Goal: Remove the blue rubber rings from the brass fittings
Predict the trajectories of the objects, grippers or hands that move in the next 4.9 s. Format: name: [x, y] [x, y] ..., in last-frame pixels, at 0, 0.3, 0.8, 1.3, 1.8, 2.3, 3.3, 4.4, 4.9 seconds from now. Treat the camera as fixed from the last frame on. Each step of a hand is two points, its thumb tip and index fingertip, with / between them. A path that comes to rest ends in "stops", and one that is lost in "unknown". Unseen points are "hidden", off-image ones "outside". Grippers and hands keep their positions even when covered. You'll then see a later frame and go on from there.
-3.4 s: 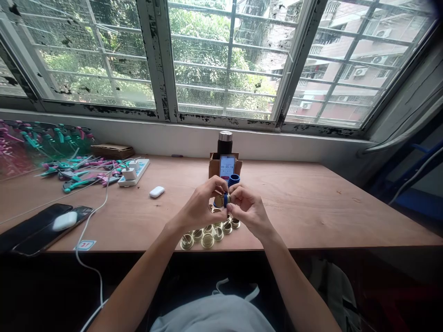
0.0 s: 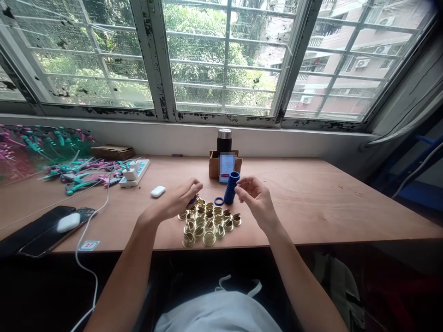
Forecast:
blue rubber ring: [192, 199] [201, 196] [220, 191] [223, 188] [225, 185] [238, 170] stops
left hand: [203, 187]/[202, 193] [223, 197]/[226, 192] [224, 196]/[225, 190] [224, 195]/[227, 183] [224, 188]/[223, 180] [212, 177]/[211, 174] [210, 177]/[209, 174] [174, 167]/[180, 167] [190, 174]/[190, 172]
right hand: [235, 188]/[237, 185] [220, 206]/[215, 203] [223, 202]/[221, 199] [226, 199]/[223, 196] [229, 192]/[227, 190] [241, 175]/[241, 175] [241, 173]/[242, 170] [246, 185]/[244, 186] [234, 229]/[233, 217]

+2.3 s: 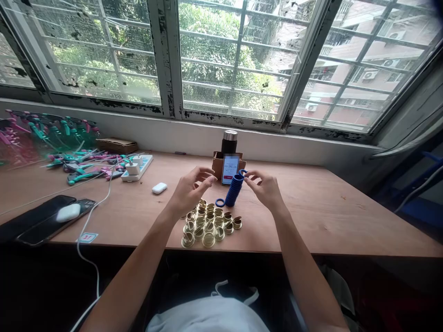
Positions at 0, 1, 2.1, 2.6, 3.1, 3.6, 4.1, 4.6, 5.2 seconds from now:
brass fitting: [237, 222] [237, 222] [237, 222] [237, 222] [240, 218] [242, 215] [236, 195] [220, 182] [220, 181]
left hand: [217, 178]/[215, 175] [215, 178]/[213, 174] [179, 165]/[185, 165] [195, 173]/[195, 171] [200, 169]/[187, 182] [197, 170]/[184, 184] [234, 192]/[231, 197] [224, 183]/[224, 185] [222, 180]/[223, 183]
right hand: [245, 178]/[245, 178] [246, 176]/[246, 173] [250, 189]/[248, 189] [234, 232]/[233, 220] [238, 227]/[235, 222] [238, 222]/[237, 217] [227, 201]/[230, 193] [242, 199]/[288, 160] [285, 185]/[317, 159]

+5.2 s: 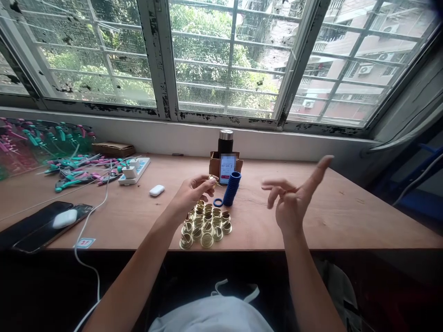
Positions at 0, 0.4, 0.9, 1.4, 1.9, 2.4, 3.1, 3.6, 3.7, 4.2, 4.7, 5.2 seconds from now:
brass fitting: [213, 181] [213, 182] [214, 182] [219, 188] [221, 192] [222, 197] [225, 194] [222, 196] [223, 194] [225, 196] [224, 192] [218, 183]
left hand: [217, 180]/[218, 183] [217, 181]/[219, 181] [218, 179]/[218, 182] [227, 192]/[226, 191] [231, 196]/[230, 196] [233, 203]/[228, 196] [230, 191]/[230, 203] [225, 185]/[224, 197] [225, 184]/[223, 198] [229, 189]/[226, 196] [229, 191]/[226, 194] [225, 187]/[221, 183]
right hand: [278, 182]/[310, 155] [269, 188]/[276, 159] [274, 181]/[271, 209] [263, 184]/[274, 162] [259, 187]/[258, 170] [255, 201]/[244, 203] [230, 196]/[226, 192] [226, 203]/[222, 199] [226, 202]/[223, 200] [228, 193]/[228, 202] [228, 192]/[231, 203] [233, 203]/[236, 209]

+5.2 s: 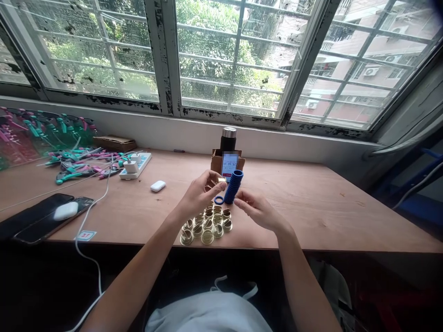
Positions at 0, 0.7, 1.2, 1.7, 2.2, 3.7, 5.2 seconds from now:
brass fitting: [221, 181] [222, 190] [228, 203] [244, 206] [253, 210] hidden hidden
brass fitting: [226, 213] [226, 213] [226, 213] [226, 213] [227, 212] [226, 198] [228, 191]
left hand: [228, 184]/[224, 181] [234, 197]/[228, 187] [237, 211]/[237, 189] [233, 210]/[233, 205] [229, 211]/[229, 211] [231, 184]/[229, 196] [229, 182]/[227, 193]
right hand: [235, 201]/[238, 207] [235, 220]/[234, 220] [233, 201]/[235, 198] [245, 202]/[246, 204] [254, 205]/[254, 204] [226, 207]/[227, 204] [229, 191]/[233, 200]

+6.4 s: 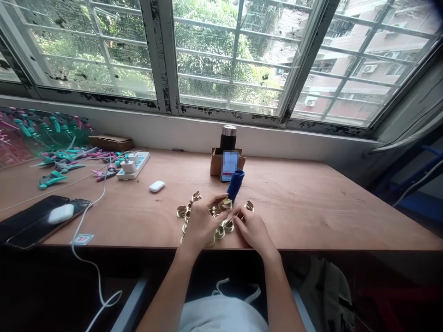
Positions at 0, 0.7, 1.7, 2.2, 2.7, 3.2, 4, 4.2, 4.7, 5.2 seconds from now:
brass fitting: [226, 204] [242, 210] [261, 208] stops
brass fitting: [228, 226] hidden [230, 206] [237, 217] [242, 220] [239, 219] [219, 201] [224, 204] [234, 216] [240, 213]
left hand: [232, 209]/[230, 195] [241, 218]/[240, 198] [231, 208]/[226, 204] [241, 213]/[241, 214] [241, 214]/[242, 218] [239, 214]/[240, 218] [223, 205]/[221, 196] [226, 208]/[225, 198] [235, 219]/[239, 211] [236, 220]/[239, 204]
right hand: [235, 216]/[233, 218] [247, 208]/[246, 208] [263, 205]/[262, 202] [241, 225]/[239, 226] [242, 224]/[243, 229] [243, 222]/[243, 233] [233, 220]/[230, 222] [234, 220]/[229, 220] [236, 218]/[236, 209] [237, 217]/[239, 212]

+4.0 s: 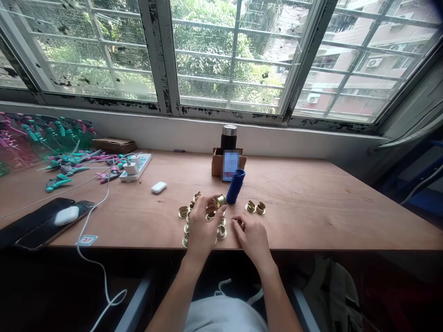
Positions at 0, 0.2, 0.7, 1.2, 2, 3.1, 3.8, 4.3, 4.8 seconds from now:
brass fitting: [219, 201] [225, 204] [235, 216] [241, 213] [268, 210] [267, 209] stops
brass fitting: hidden hidden hidden hidden [220, 220] [228, 208] [257, 227] [247, 227] [242, 226]
left hand: [224, 205]/[221, 196] [227, 208]/[226, 198] [236, 219]/[240, 211] [237, 220]/[240, 204] [225, 218]/[228, 218] [234, 216]/[235, 206] [257, 221]/[259, 216] [242, 211]/[248, 221] [239, 211]/[243, 212]
right hand: [235, 220]/[231, 222] [235, 220]/[230, 220] [237, 218]/[237, 209] [238, 217]/[240, 212] [268, 208]/[270, 210] [267, 206]/[271, 202] [263, 206]/[264, 203] [251, 228]/[252, 227] [244, 229]/[243, 227]

